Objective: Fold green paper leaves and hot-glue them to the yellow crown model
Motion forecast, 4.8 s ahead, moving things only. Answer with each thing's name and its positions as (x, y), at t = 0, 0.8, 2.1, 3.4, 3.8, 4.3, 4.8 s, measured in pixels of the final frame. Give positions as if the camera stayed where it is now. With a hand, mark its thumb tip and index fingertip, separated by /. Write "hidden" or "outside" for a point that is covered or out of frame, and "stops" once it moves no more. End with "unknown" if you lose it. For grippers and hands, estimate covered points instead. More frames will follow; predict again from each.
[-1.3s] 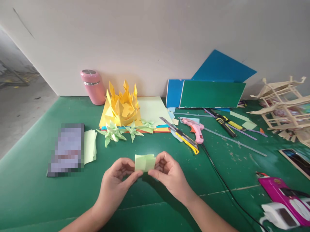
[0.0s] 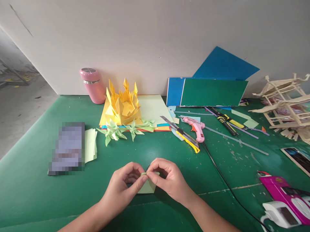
light green folded paper: (148, 184) (146, 180) (147, 179) (141, 175) (144, 159) (146, 161) (147, 166)
left hand: (148, 177)/(144, 179) (143, 171)/(139, 178) (142, 168)/(138, 177) (139, 167)/(135, 163) (141, 167)/(131, 162) (133, 167)/(137, 164) (137, 174)/(147, 176)
right hand: (147, 172)/(149, 180) (146, 174)/(148, 177) (154, 166)/(161, 175) (147, 174)/(151, 169) (154, 163)/(154, 160) (158, 165)/(156, 174) (156, 169)/(151, 175)

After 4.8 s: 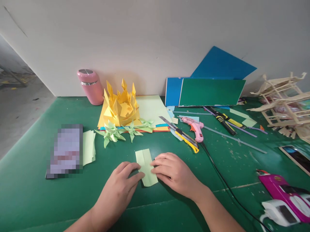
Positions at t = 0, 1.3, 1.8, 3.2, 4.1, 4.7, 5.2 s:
light green folded paper: (146, 168) (145, 162) (145, 162) (145, 162) (144, 161) (142, 160) (142, 159)
left hand: (136, 175)/(146, 178) (141, 171)/(140, 174) (142, 170)/(144, 176) (141, 170)/(148, 171) (141, 171)/(147, 171) (141, 170)/(146, 171) (143, 173)/(151, 172)
right hand: (155, 171)/(150, 177) (151, 168)/(150, 168) (152, 171)/(153, 166) (158, 170)/(153, 161) (154, 172)/(155, 171) (153, 169)/(149, 169) (152, 169)/(146, 170)

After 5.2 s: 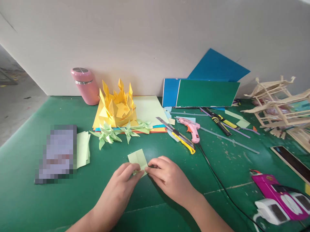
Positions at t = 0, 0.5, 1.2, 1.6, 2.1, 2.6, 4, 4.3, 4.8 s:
light green folded paper: (138, 161) (138, 162) (138, 163) (139, 163) (140, 164) (149, 173) (145, 180) (145, 180) (144, 172)
left hand: (139, 176)/(147, 175) (139, 180)/(145, 180) (133, 181)/(146, 180) (129, 182)/(146, 179) (127, 179)/(140, 185) (128, 182)/(141, 185) (131, 179)/(144, 178) (147, 206)/(143, 182) (139, 178)/(141, 181)
right hand: (148, 172)/(142, 173) (151, 178)/(148, 179) (155, 176)/(150, 177) (158, 171)/(154, 177) (150, 179)/(148, 188) (157, 162)/(150, 152) (156, 178)/(146, 183) (156, 193)/(148, 183) (149, 177)/(153, 183)

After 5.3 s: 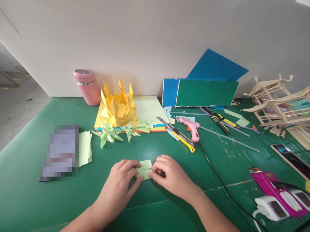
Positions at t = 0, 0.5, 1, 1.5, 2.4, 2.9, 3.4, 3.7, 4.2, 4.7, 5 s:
left hand: (141, 175)/(138, 182) (141, 174)/(141, 178) (141, 171)/(143, 177) (139, 173)/(147, 175) (138, 173)/(146, 175) (140, 175)/(147, 176) (135, 174)/(140, 176) (136, 175)/(141, 175) (143, 185)/(143, 159) (131, 173)/(131, 169) (131, 173)/(136, 169)
right hand: (150, 173)/(157, 179) (151, 171)/(156, 176) (151, 171)/(157, 176) (151, 172)/(158, 173) (158, 175)/(157, 171) (150, 172)/(151, 165) (148, 175)/(149, 161) (155, 171)/(149, 159) (153, 168)/(149, 174) (150, 174)/(152, 168) (148, 173)/(148, 163)

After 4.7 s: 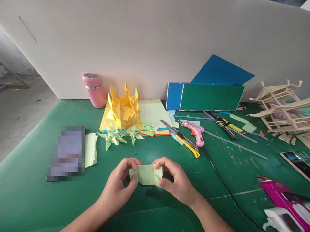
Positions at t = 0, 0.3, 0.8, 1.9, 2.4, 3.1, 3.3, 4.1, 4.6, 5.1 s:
light green folded paper: (146, 175) (145, 174) (142, 174) (146, 180) (146, 181) (145, 182) (145, 182) (144, 182) (145, 180) (148, 178)
left hand: (136, 176)/(136, 172) (136, 176)/(141, 173) (141, 168)/(134, 158) (144, 176)/(141, 166) (144, 177)/(140, 169) (142, 178)/(141, 170) (142, 179)/(141, 171) (141, 178)/(137, 172) (143, 177)/(141, 169) (149, 178)/(144, 189)
right hand: (155, 178)/(157, 172) (153, 177)/(154, 167) (154, 175)/(146, 170) (151, 171)/(148, 173) (151, 171)/(150, 173) (152, 176)/(147, 177) (152, 176)/(147, 178) (149, 178)/(150, 168) (153, 177)/(154, 167) (157, 173)/(157, 166)

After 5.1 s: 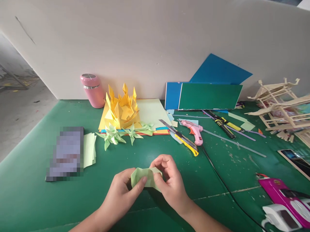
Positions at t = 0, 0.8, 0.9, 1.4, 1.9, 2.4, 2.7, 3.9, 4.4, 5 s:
light green folded paper: (146, 177) (145, 174) (143, 172) (141, 169) (138, 171) (139, 170) (139, 171) (136, 171) (136, 171) (140, 182)
left hand: (147, 177)/(142, 188) (145, 172)/(138, 182) (143, 169)/(138, 178) (143, 168)/(139, 173) (144, 170)/(140, 173) (144, 173)/(141, 175) (146, 172)/(140, 177) (141, 169)/(137, 167) (142, 170)/(137, 173) (145, 182)/(143, 168)
right hand: (155, 172)/(155, 165) (150, 175)/(153, 162) (150, 177)/(150, 171) (152, 171)/(149, 174) (147, 175)/(143, 181) (146, 177)/(142, 181) (147, 177)/(142, 182) (154, 179)/(146, 168) (148, 175)/(149, 183) (152, 180)/(160, 186)

